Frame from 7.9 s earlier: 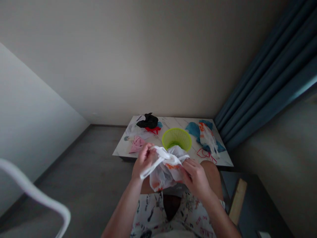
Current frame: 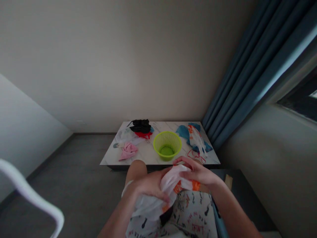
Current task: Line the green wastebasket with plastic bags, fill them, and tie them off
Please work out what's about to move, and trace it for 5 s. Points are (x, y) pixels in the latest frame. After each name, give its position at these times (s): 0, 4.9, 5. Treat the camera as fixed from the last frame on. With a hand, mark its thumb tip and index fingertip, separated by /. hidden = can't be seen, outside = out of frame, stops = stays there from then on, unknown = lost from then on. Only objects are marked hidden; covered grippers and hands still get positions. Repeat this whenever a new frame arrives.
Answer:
white plastic bag with orange print: (166, 190) (178, 133) (178, 133)
left hand: (167, 199)/(173, 172) (145, 155)/(147, 162) (146, 155)/(148, 161)
right hand: (181, 175)/(176, 165) (193, 143)/(196, 142) (195, 143)/(196, 143)

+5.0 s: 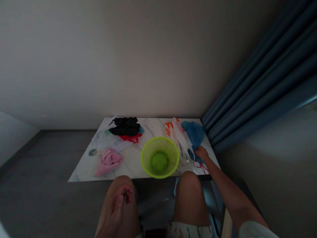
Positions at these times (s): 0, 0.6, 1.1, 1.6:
blue plastic bag with red drawstring: (195, 136) (207, 131) (216, 128) (177, 177)
left hand: (123, 193)/(130, 195) (123, 195)/(129, 199) (176, 169)/(168, 146) (173, 158)/(175, 150)
right hand: (196, 149)/(197, 149) (223, 120)/(222, 120) (218, 99)/(218, 99) (172, 184)/(187, 137)

